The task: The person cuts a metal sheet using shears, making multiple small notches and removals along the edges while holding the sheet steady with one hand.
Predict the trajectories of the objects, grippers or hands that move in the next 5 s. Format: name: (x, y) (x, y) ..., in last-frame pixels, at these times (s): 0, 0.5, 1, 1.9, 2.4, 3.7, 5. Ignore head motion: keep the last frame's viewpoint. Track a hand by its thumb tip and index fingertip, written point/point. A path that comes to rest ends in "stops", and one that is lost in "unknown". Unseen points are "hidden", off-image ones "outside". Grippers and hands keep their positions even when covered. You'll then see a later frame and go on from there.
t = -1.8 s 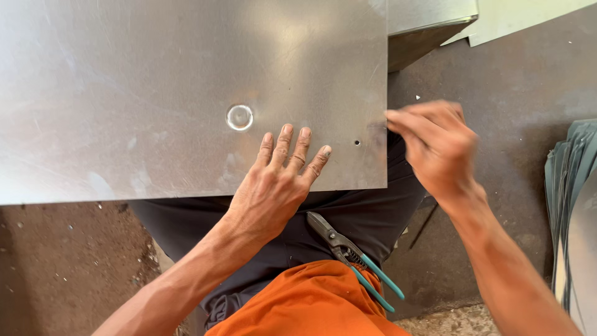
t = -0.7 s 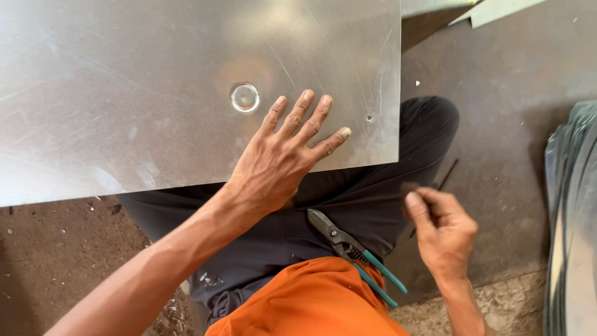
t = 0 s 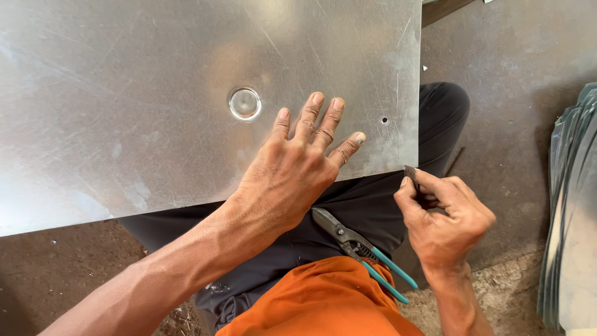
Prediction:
large metal sheet: (210, 101) (214, 103) (225, 99) (201, 125) (181, 191) (183, 168) (248, 127)
teal-handled shears: (357, 248) (357, 248) (357, 248) (357, 248) (346, 284) (278, 276) (363, 158)
small dark marking gauge: (410, 176) (333, 202) (429, 168) (408, 190) stops
left hand: (313, 170)/(362, 134) (324, 164)/(366, 127) (318, 166)/(368, 131) (351, 194)/(346, 189) (197, 265)/(195, 250) (270, 228)/(277, 217) (340, 174)/(341, 163)
right hand: (406, 174)/(414, 166) (333, 197)/(343, 186) (451, 174)/(439, 153) (400, 293)/(405, 249) (423, 256)/(418, 248) (410, 259)/(381, 235) (358, 245)/(349, 231)

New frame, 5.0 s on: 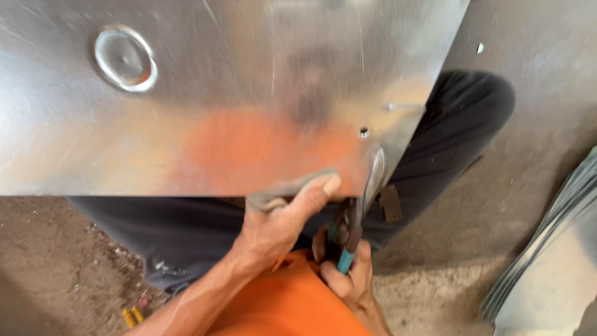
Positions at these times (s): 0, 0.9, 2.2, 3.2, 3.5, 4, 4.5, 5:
large metal sheet: (215, 98) (153, 67) (282, 34) (304, 42) (146, 102) (100, 145) (96, 164) (100, 156)
teal-handled shears: (356, 215) (397, 195) (422, 220) (422, 217) (379, 254) (251, 280) (234, 274) (189, 297)
rectangular metal offcut: hidden (408, 127) (542, 230) (542, 230) hidden hidden hidden hidden
narrow metal offcut strip: hidden hidden hidden hidden hidden hidden (193, 238) (204, 245)
left hand: (325, 190)/(330, 172) (295, 182)/(300, 170) (414, 152)/(413, 143) (437, 154)/(440, 150) (281, 211)/(283, 197) (183, 256)/(167, 215) (182, 266)/(162, 219) (186, 276)/(180, 226)
right hand: (326, 264)/(321, 243) (406, 231)/(410, 217) (363, 261)/(352, 210) (363, 253)/(353, 228) (390, 265)/(386, 252) (352, 273)/(325, 223) (337, 265)/(333, 244) (306, 273)/(306, 256)

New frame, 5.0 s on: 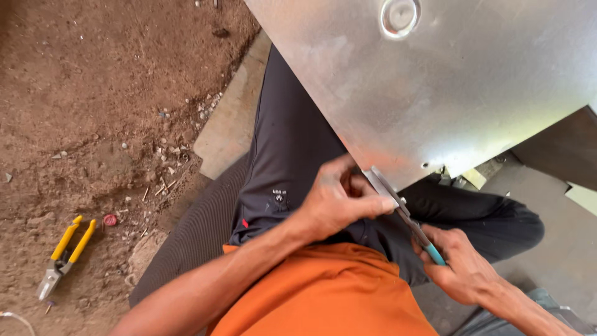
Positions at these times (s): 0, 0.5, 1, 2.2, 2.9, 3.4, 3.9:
large metal sheet: (420, 75) (422, 72) (478, 80) (474, 77) (468, 87) (456, 79) (477, 91)
teal-handled shears: (408, 219) (432, 261) (453, 242) (424, 262) (457, 226) (449, 230) (472, 227)
left hand: (383, 203)/(381, 162) (385, 208)/(390, 177) (491, 199)/(490, 196) (446, 106)/(435, 113) (468, 149)/(462, 161) (483, 171)/(480, 166) (516, 194)/(513, 185)
right hand: (423, 259)/(422, 247) (424, 296)/(420, 289) (430, 279)/(418, 261) (412, 287)/(405, 276) (466, 269)/(448, 247) (425, 265)/(415, 232) (436, 249)/(432, 244)

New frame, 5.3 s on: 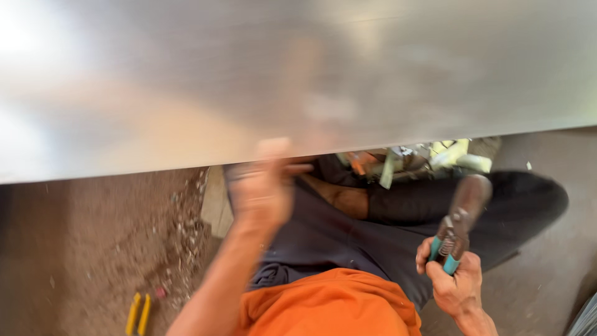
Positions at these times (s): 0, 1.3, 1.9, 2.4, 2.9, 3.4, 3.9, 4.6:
large metal sheet: (280, 79) (261, 108) (310, 104) (294, 99) (269, 78) (263, 85) (436, 101) (441, 72)
teal-handled shears: (455, 231) (402, 199) (425, 216) (453, 246) (428, 274) stops
small dark marking gauge: (460, 245) (460, 245) (460, 245) (460, 245) (460, 245) (460, 245) (548, 236) hidden
left hand: (274, 148)/(281, 148) (338, 165)/(339, 158) (418, 177)/(417, 166) (443, 161)/(444, 148) (429, 207)/(422, 169) (133, 185)/(132, 178) (399, 195)/(396, 212) (429, 193)/(423, 189)
right hand: (431, 262)/(423, 253) (407, 250)/(393, 226) (402, 257)/(400, 246) (462, 284)/(468, 280) (458, 256)/(475, 252) (457, 252)/(482, 254) (550, 238)/(567, 235) (501, 263)/(483, 254)

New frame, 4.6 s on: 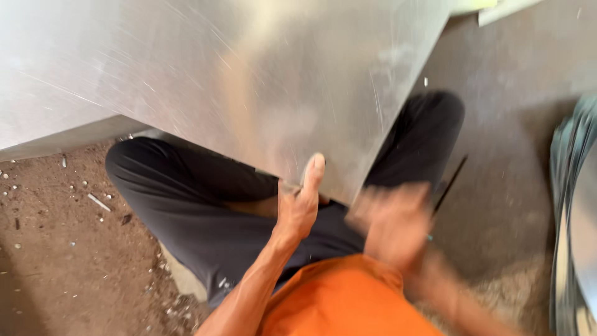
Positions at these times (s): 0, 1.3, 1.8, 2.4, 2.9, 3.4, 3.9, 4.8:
large metal sheet: (252, 75) (260, 69) (323, 90) (342, 88) (325, 94) (297, 100) (297, 100) (336, 97)
teal-handled shears: (380, 220) (380, 220) (380, 220) (380, 220) (380, 220) (367, 253) (376, 299) (507, 291)
small dark marking gauge: hidden (416, 189) (443, 194) (411, 178) (417, 196) stops
left hand: (320, 158)/(324, 158) (286, 146)/(295, 149) (361, 157)/(362, 163) (370, 157)/(361, 161) (346, 163)/(344, 159) (332, 224)/(345, 235) (344, 258)/(366, 284) (377, 168)/(382, 175)
right hand: (383, 177)/(374, 178) (418, 192)/(426, 181) (445, 198)/(452, 189) (422, 184)/(425, 176) (423, 225)/(442, 211) (381, 296)/(381, 284) (399, 282)/(392, 271) (427, 286)/(426, 281)

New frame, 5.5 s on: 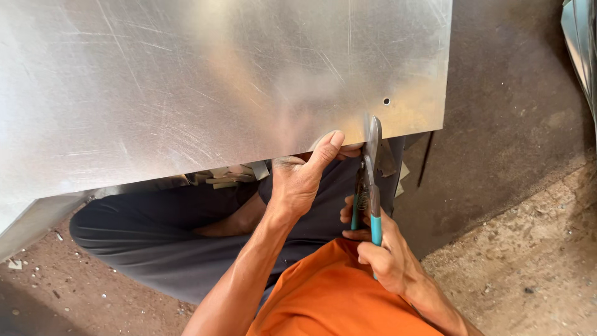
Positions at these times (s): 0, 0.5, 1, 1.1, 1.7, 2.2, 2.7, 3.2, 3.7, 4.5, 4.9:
large metal sheet: (224, 86) (154, 116) (25, 203) (26, 215) (53, 201) (52, 183) (69, 166) (74, 154) (38, 170) (28, 191) (43, 167)
teal-handled shears: (368, 187) (346, 216) (286, 250) (249, 255) (208, 258) (180, 266) (162, 265) (294, 239) (262, 235) (143, 220) (201, 184)
rectangular metal offcut: hidden hidden hidden hidden (147, 243) (157, 248) (166, 253) (141, 274) hidden hidden hidden
left hand: (337, 138)/(339, 134) (301, 145)/(307, 137) (117, 253)/(131, 253) (143, 257)/(158, 258) (149, 254)/(169, 256) (157, 258)/(174, 265) (167, 262)/(181, 263) (153, 255)/(133, 243) (92, 259)/(121, 249) (73, 277)/(78, 256) (56, 250)/(74, 240)
right hand: (363, 246)/(346, 201) (355, 260)/(341, 242) (348, 259)/(340, 240) (326, 269)/(307, 241) (291, 268)/(285, 239) (271, 268)/(275, 252) (257, 265)/(261, 248) (357, 243)/(357, 229) (334, 233)/(332, 225) (222, 200)/(226, 187) (289, 168)/(288, 160)

